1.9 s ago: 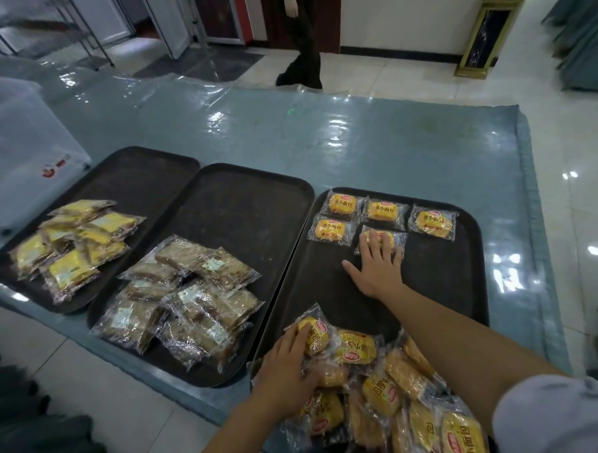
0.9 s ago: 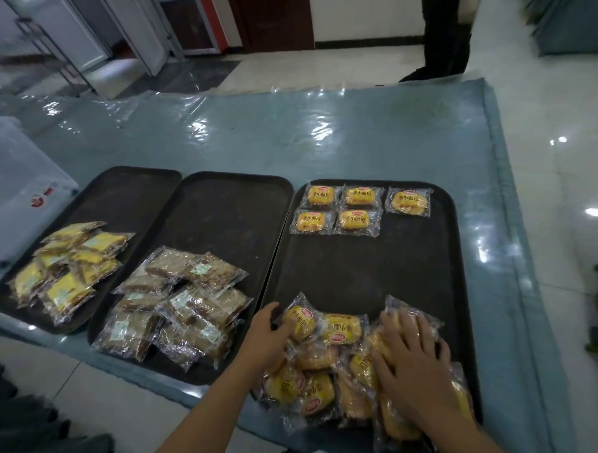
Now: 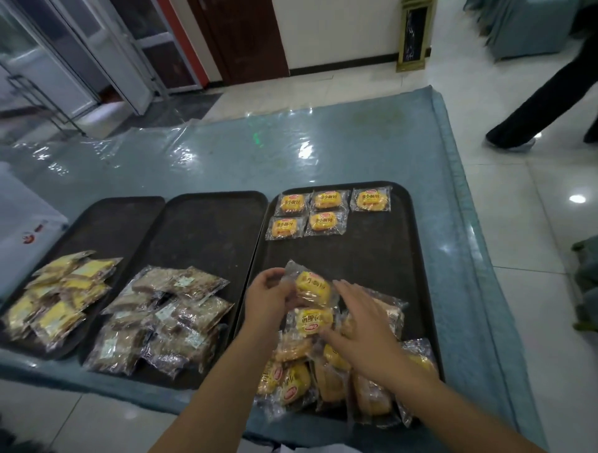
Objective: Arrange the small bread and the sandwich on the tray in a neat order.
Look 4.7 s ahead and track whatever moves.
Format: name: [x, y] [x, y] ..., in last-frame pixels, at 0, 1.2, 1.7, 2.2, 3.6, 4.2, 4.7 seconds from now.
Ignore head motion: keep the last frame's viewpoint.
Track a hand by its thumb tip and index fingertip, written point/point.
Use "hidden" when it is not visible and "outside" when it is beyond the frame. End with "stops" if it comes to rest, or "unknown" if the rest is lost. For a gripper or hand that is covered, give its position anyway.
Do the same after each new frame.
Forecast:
wrapped small yellow bread: [311, 287] [365, 225] stops
wrapped small yellow bread: [313, 321] [313, 321] [313, 321] [313, 321] [296, 303] [281, 280] [276, 266]
left hand: [294, 286]/[288, 274] [280, 343]/[265, 320] [282, 340]/[266, 320] [283, 344]/[265, 319] [296, 300]/[293, 291] [274, 277]/[266, 251] [290, 277]/[290, 256]
right hand: [318, 324]/[334, 277] [348, 242]/[362, 215] [340, 238]/[352, 211] [340, 238]/[350, 208] [333, 337]/[345, 307] [333, 342]/[356, 318] [329, 341]/[356, 317]

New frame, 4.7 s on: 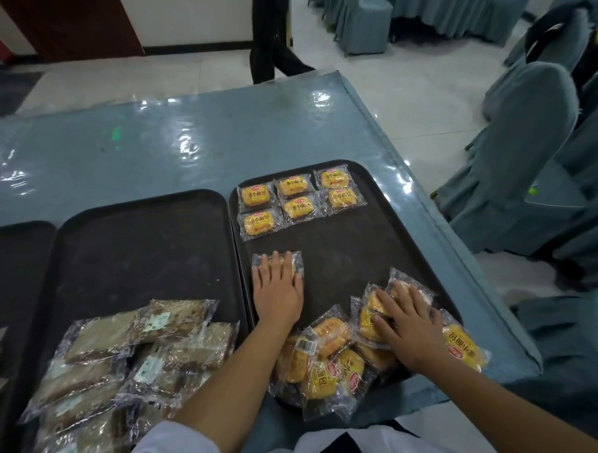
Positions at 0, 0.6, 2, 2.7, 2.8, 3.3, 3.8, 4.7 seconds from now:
wrapped small yellow bread: [278, 264] [268, 246] [268, 251] stops
wrapped small yellow bread: hidden hidden [358, 304] [300, 320] [295, 321] [326, 245] [318, 242] [313, 235]
left hand: [297, 271]/[286, 249] [288, 248]/[269, 230] [321, 325]/[313, 299] [305, 332]/[300, 327] [299, 324]/[298, 324] [278, 314]/[275, 300] [318, 342]/[295, 309] [316, 343]/[304, 317]
right hand: [376, 314]/[379, 286] [376, 315]/[380, 286] [376, 313]/[363, 304] [311, 362]/[294, 313] [304, 351]/[287, 308] [337, 255]/[324, 236] [311, 266]/[307, 235] [409, 281]/[408, 267]

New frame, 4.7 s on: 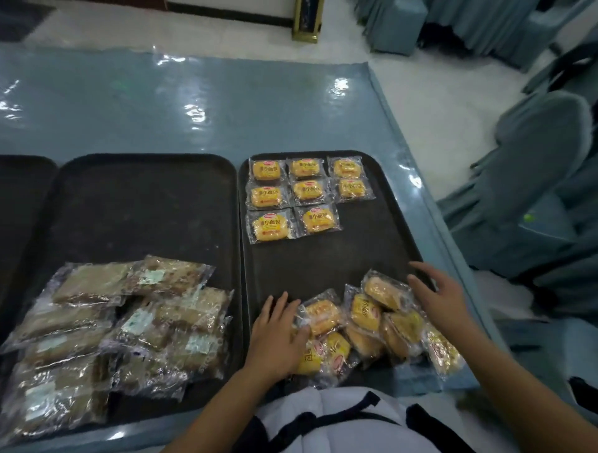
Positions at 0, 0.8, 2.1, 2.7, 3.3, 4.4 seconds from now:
wrapped small yellow bread: [442, 348] [443, 347] [333, 299] [368, 222] [364, 214] [359, 215]
left hand: [307, 322]/[299, 296] [309, 326]/[300, 297] [325, 275]/[341, 289] [304, 324]/[275, 305] [311, 342]/[281, 314] [308, 345]/[294, 311]
right hand: [408, 277]/[408, 263] [431, 366]/[452, 339] [353, 309]/[331, 289] [358, 246]/[361, 217] [340, 238]/[353, 208] [341, 322]/[337, 292]

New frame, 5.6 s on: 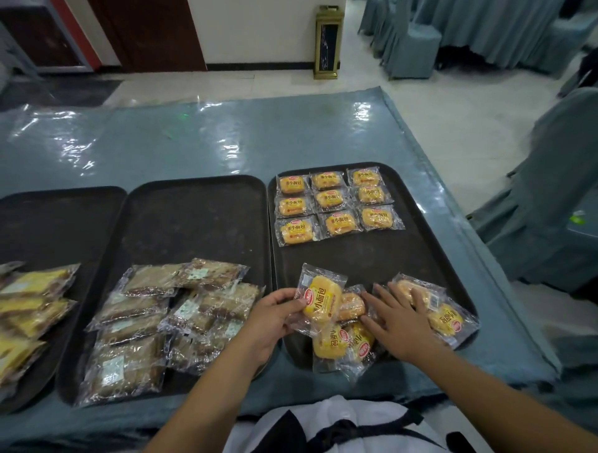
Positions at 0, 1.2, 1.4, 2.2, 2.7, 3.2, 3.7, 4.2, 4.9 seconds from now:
wrapped small yellow bread: [320, 299] [303, 262] stops
wrapped small yellow bread: [415, 294] [415, 294] [415, 294] [415, 292] [414, 258] [390, 264] [365, 290] [354, 250] [351, 249]
left hand: [307, 303]/[308, 297] [328, 266]/[314, 244] [325, 261]/[312, 239] [368, 310]/[359, 284] [375, 283]/[372, 265] [391, 259]/[386, 259] [356, 277]/[365, 285] [348, 334]/[329, 310] [338, 333]/[321, 303]
right hand: [364, 313]/[363, 287] [417, 308]/[408, 284] [417, 307]/[408, 285] [419, 303]/[412, 285] [422, 242]/[420, 255] [407, 236]/[395, 229] [388, 303]/[370, 279] [344, 276]/[344, 246] [358, 270]/[353, 245]

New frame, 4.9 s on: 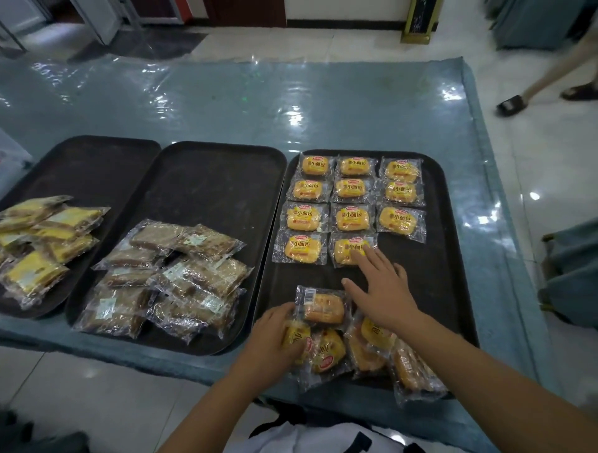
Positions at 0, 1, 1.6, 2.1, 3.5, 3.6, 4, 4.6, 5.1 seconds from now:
wrapped small yellow bread: [323, 307] [326, 283] [350, 257] [403, 302] [410, 249] stops
wrapped small yellow bread: [296, 340] [296, 340] [296, 340] [296, 340] [294, 330] [297, 325] [306, 332] [303, 291] [300, 286]
left hand: [303, 337]/[297, 300] [312, 282]/[320, 278] [319, 253]/[321, 256] [373, 325]/[389, 320] [310, 358]/[286, 299] [309, 356]/[294, 298] [300, 333]/[303, 313] [288, 311]/[293, 306] [310, 293]/[305, 263]
right hand: [345, 276]/[352, 247] [371, 324]/[374, 303] [348, 314]/[378, 276] [391, 308]/[389, 289] [372, 319]/[365, 292] [369, 327]/[361, 298] [367, 341]/[357, 312] [364, 339]/[360, 312] [363, 344]/[367, 310]

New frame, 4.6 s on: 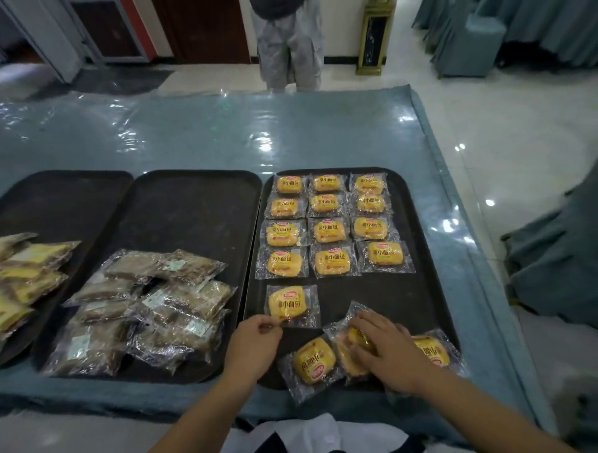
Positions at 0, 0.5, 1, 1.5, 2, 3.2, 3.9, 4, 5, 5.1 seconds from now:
wrapped small yellow bread: [289, 304] [284, 300] [279, 291] [276, 295] stops
wrapped small yellow bread: [314, 361] [314, 361] [314, 361] [316, 362] [313, 376] [277, 344] [271, 345] stops
wrapped small yellow bread: [361, 336] [361, 336] [361, 336] [361, 336] [361, 336] hidden [368, 343] [361, 344] [329, 289] [330, 298]
left hand: [276, 325]/[281, 319] [296, 305]/[288, 276] [292, 293]/[283, 264] [320, 389]/[318, 334] [320, 367]/[310, 321] [305, 357]/[290, 324] [349, 340]/[336, 316] [348, 331]/[338, 320] [291, 367]/[285, 326] [291, 379]/[285, 330]
right hand: [352, 342]/[345, 317] [351, 346]/[352, 315] [346, 367]/[357, 326] [345, 368]/[364, 326] [364, 356]/[368, 321] [362, 358]/[357, 312] [371, 360]/[365, 324] [366, 359]/[357, 333] [323, 309]/[322, 279] [311, 329]/[318, 291]

